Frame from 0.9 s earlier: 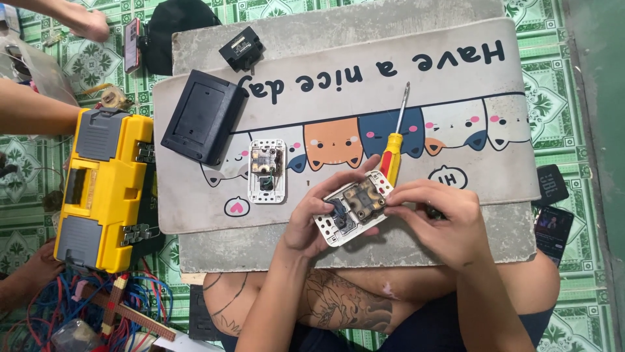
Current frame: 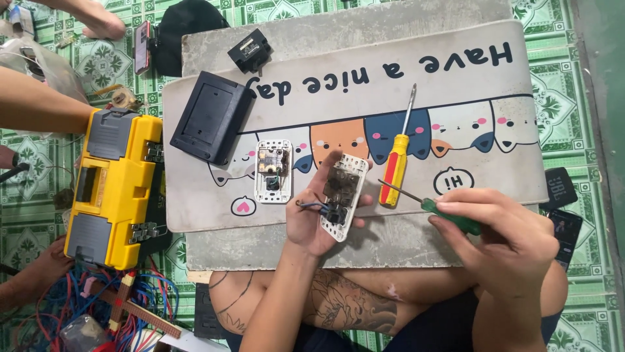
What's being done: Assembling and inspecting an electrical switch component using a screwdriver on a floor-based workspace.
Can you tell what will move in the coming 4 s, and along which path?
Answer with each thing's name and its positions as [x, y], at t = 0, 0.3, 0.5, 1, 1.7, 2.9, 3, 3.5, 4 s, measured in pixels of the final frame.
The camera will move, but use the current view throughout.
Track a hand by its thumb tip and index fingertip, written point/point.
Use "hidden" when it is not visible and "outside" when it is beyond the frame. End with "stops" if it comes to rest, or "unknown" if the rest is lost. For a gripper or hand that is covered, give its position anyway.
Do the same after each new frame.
green-handled screwdriver: [430, 205] [414, 202] [412, 202] [413, 200] [417, 196] [417, 191] [416, 191] [411, 189] [400, 196]
left hand: [325, 205]/[340, 152] [331, 194]/[348, 172] [334, 196]/[350, 171] [333, 194]/[350, 172] [342, 189]/[343, 147] [345, 192]/[349, 147] [345, 190]/[348, 146] [340, 190]/[345, 146] [328, 193]/[335, 150]
right hand: [429, 214]/[441, 207] [420, 208]/[423, 205] [418, 207]/[421, 206] [420, 207]/[422, 206] [426, 208]/[424, 203] [418, 205]/[426, 191] [418, 203]/[423, 190] [414, 201]/[420, 188] [400, 207]/[406, 196]

